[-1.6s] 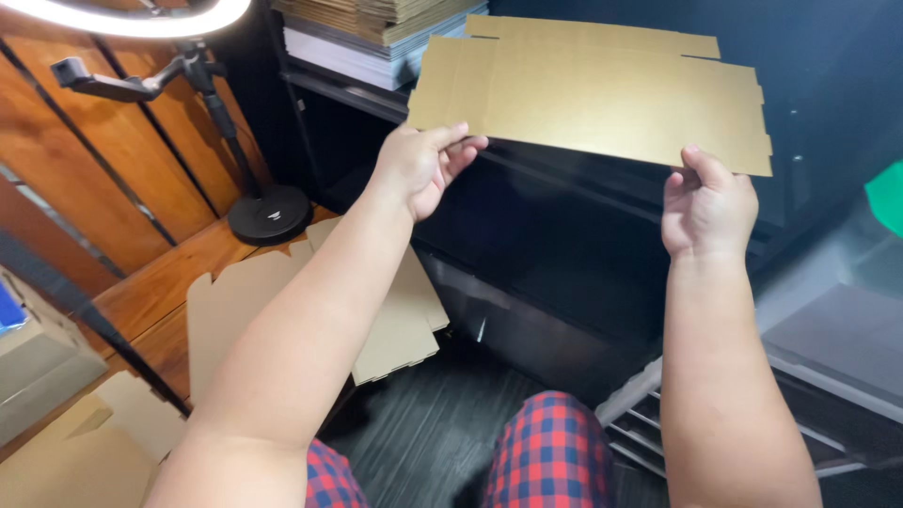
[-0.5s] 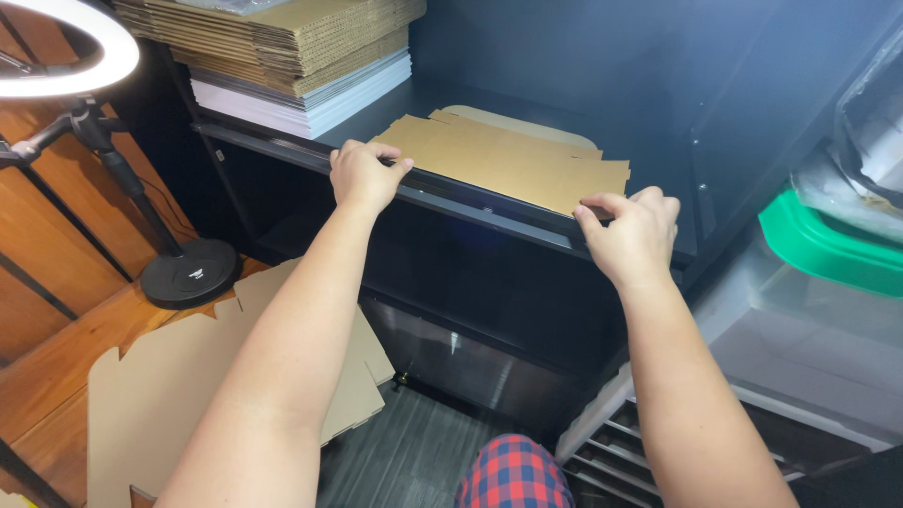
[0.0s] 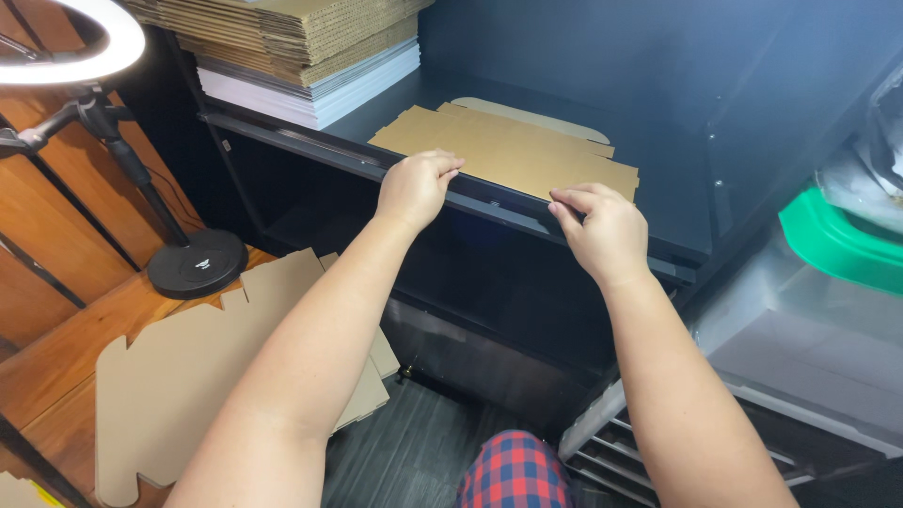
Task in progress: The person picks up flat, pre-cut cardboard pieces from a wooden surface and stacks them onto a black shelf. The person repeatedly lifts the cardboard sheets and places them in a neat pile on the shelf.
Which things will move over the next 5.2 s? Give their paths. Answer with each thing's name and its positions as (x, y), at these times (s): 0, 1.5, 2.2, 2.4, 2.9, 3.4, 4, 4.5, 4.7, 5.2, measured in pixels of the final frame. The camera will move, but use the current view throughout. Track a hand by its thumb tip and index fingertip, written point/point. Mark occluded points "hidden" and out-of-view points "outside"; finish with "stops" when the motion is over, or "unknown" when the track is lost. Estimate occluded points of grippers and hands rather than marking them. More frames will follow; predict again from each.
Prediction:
flat die-cut cardboard sheet: (219, 367) (219, 367) (219, 367) (219, 367) (219, 367) (82, 436) (92, 418) (62, 429) (42, 441) (73, 440)
left hand: (451, 173)/(459, 165) (454, 172)/(454, 171) (333, 318)/(306, 293) (234, 395)/(197, 381) (183, 451)/(142, 439) (222, 432)/(213, 413) (227, 430)/(220, 413) (229, 427)/(219, 412) (226, 427)/(217, 413) (217, 430)/(202, 416)
right hand: (555, 204)/(554, 194) (559, 205)/(565, 207) (535, 235)/(547, 212) (469, 292)/(470, 279) (391, 365)/(397, 351) (391, 368)/(398, 360) (390, 365)/(398, 354) (374, 351)/(388, 335) (364, 358)/(378, 342) (369, 366)/(379, 347)

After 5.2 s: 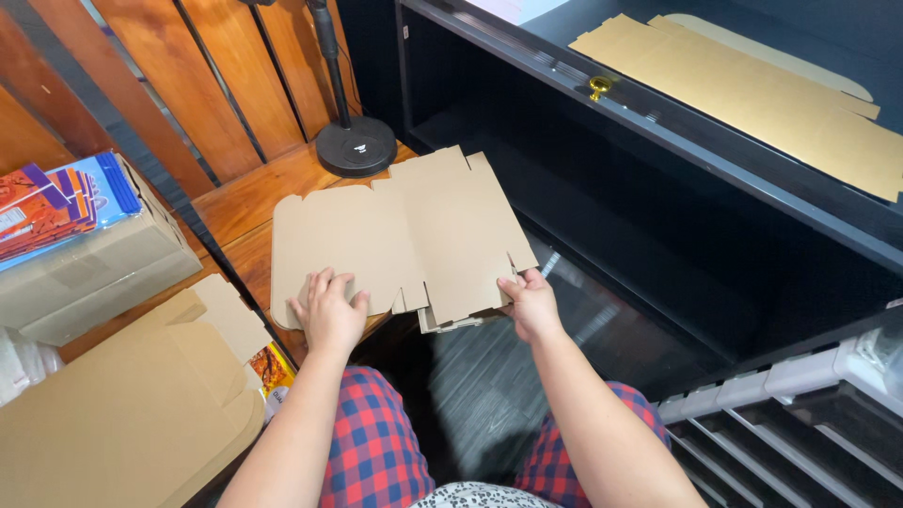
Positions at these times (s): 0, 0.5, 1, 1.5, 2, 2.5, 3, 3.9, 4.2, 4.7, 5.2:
flat die-cut cardboard sheet: (404, 243) (414, 242) (398, 240) (376, 249) (374, 244) (407, 264) (398, 237) (552, 154) (784, 82) (826, 32) (787, 65)
left hand: (364, 294)/(352, 279) (366, 287)/(341, 273) (316, 251)/(328, 256) (264, 255)/(292, 255) (309, 259)/(297, 257) (323, 239)/(312, 240) (313, 236)/(294, 237) (412, 188)/(353, 148) (574, 109)/(561, 62) outside (641, 19)/(654, 31)
right hand: (496, 279)/(507, 264) (518, 273)/(523, 263) (481, 229)/(445, 235) (424, 263)/(441, 250) (419, 268)/(421, 253) (480, 279)/(467, 256) (572, 247)/(495, 257) (655, 233)/(671, 234) outside outside (876, 123)/(885, 113)

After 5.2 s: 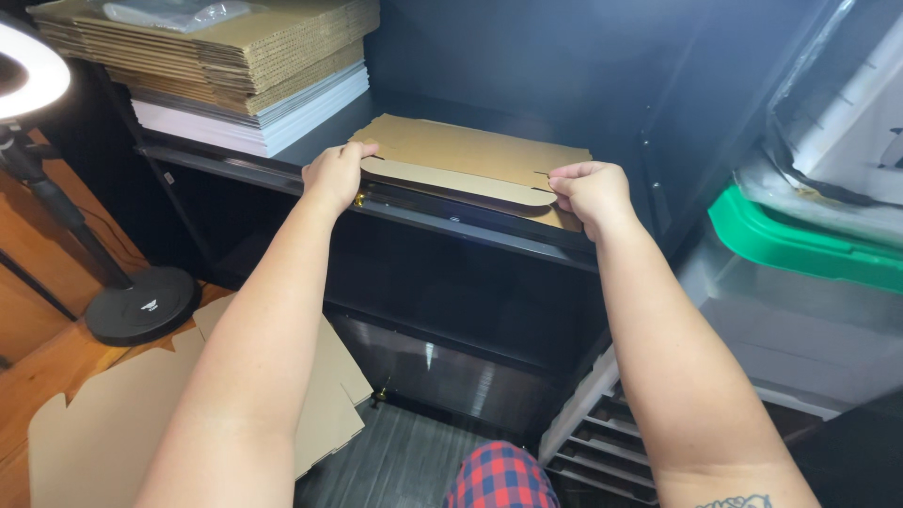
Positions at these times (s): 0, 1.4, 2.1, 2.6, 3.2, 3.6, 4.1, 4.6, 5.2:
flat die-cut cardboard sheet: (148, 416) (148, 416) (148, 416) (148, 416) (148, 416) (148, 416) (163, 437) (149, 442) (147, 439)
left hand: (356, 146)/(377, 149) (363, 167)/(369, 157) (366, 163)/(373, 157) (363, 159)/(371, 155) (227, 401)/(223, 390) (161, 501)/(151, 487) outside/(165, 490) stops
right hand: (547, 184)/(550, 176) (544, 196)/(543, 192) (548, 195)/(545, 192) (550, 193)/(548, 188) (586, 170)/(584, 170) (405, 318)/(404, 309) (355, 397)/(370, 377) (350, 396)/(361, 376) (330, 384)/(344, 363)

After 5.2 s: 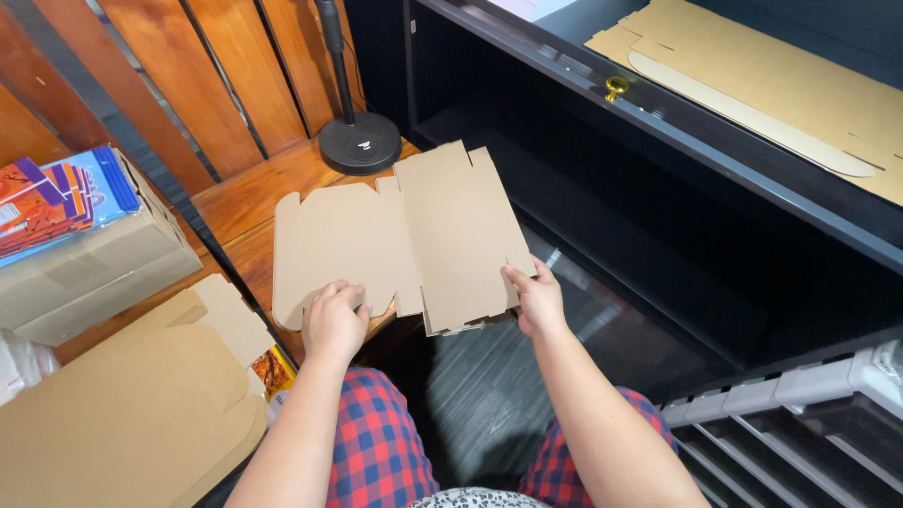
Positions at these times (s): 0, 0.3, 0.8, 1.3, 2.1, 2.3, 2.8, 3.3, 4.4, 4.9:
flat die-cut cardboard sheet: (404, 243) (403, 242) (428, 237) (440, 239) (416, 251) (413, 251) (419, 242) (461, 245) (406, 248) (501, 154)
left hand: (367, 307)/(361, 291) (365, 304)/(357, 290) (357, 288)/(341, 279) (365, 295)/(358, 282) (315, 265)/(322, 260) (326, 267)/(326, 262) (348, 271)/(335, 263) (398, 283)/(376, 276) (319, 298)/(304, 289) (349, 243)/(342, 201)
right hand: (507, 264)/(520, 252) (493, 266)/(513, 243) (525, 256)/(549, 226) (547, 264)/(559, 247) (465, 262)/(477, 253) (464, 259)/(473, 250) (463, 266)/(467, 251) (430, 279)/(437, 271) (495, 275)/(509, 257) (662, 227)/(668, 195)

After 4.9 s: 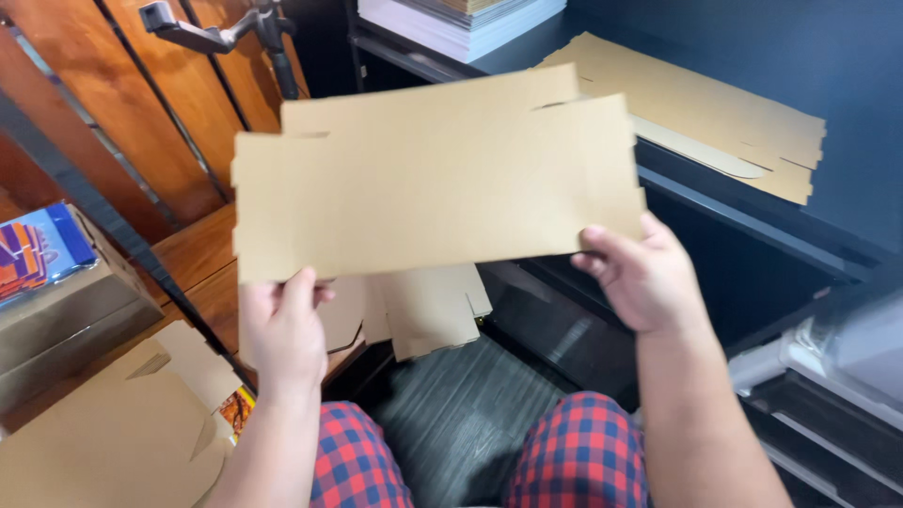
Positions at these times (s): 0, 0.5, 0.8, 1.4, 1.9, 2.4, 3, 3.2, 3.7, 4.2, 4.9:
flat die-cut cardboard sheet: (437, 181) (688, 84) (713, 64) (673, 91) (667, 101) (665, 101) (663, 103) (666, 103) stops
left hand: (308, 272)/(299, 234) (522, 134)/(476, 74) (556, 88)/(552, 52) (559, 75)/(557, 63) (553, 86)/(553, 77) (552, 88)/(551, 83) (548, 91)/(547, 85) (549, 91)/(549, 90) (523, 116)/(511, 96) (337, 295)/(334, 287) (336, 338)/(320, 322)
right hand: (590, 234)/(594, 206) (821, 199)/(855, 159) (826, 165)/outside (784, 159)/(793, 148) (780, 163)/(781, 152) (777, 165)/(786, 153) (773, 172)/(782, 163) (774, 174)/(783, 165) (802, 160)/(822, 150) (831, 160)/(836, 153) (486, 293)/(484, 288)

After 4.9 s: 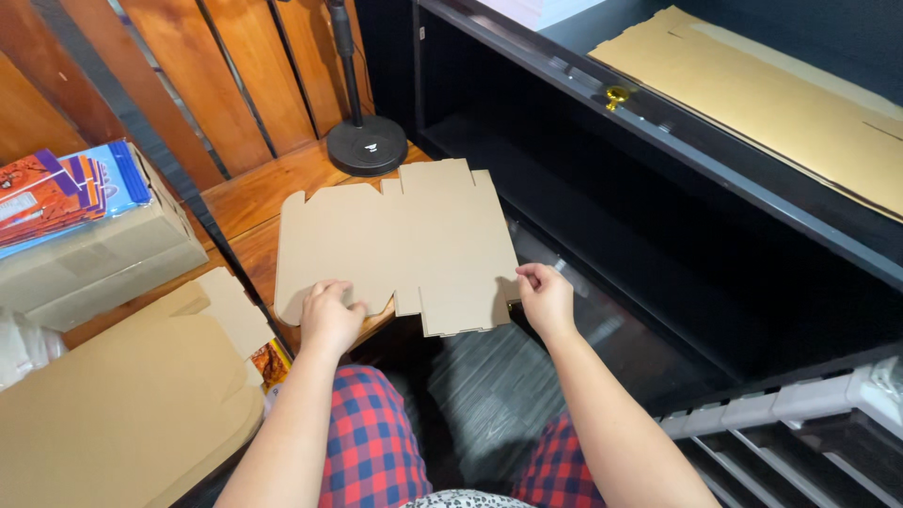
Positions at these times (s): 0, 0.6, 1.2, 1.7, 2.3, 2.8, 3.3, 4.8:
flat die-cut cardboard sheet: (398, 251) (387, 247) (386, 244) (391, 243) (393, 243) (399, 238) (427, 236) (408, 240)
left hand: (363, 304)/(349, 286) (368, 303)/(345, 279) (369, 304)/(345, 278) (369, 303)/(345, 279) (371, 301)/(346, 277) (365, 295)/(347, 280) (355, 283)/(333, 271) (357, 265)/(356, 271)
right hand: (519, 279)/(518, 273) (514, 284)/(520, 278) (513, 284)/(522, 278) (518, 284)/(526, 275) (522, 278)/(526, 270) (500, 264)/(512, 252) (543, 250)/(551, 247) (412, 319)/(414, 286)

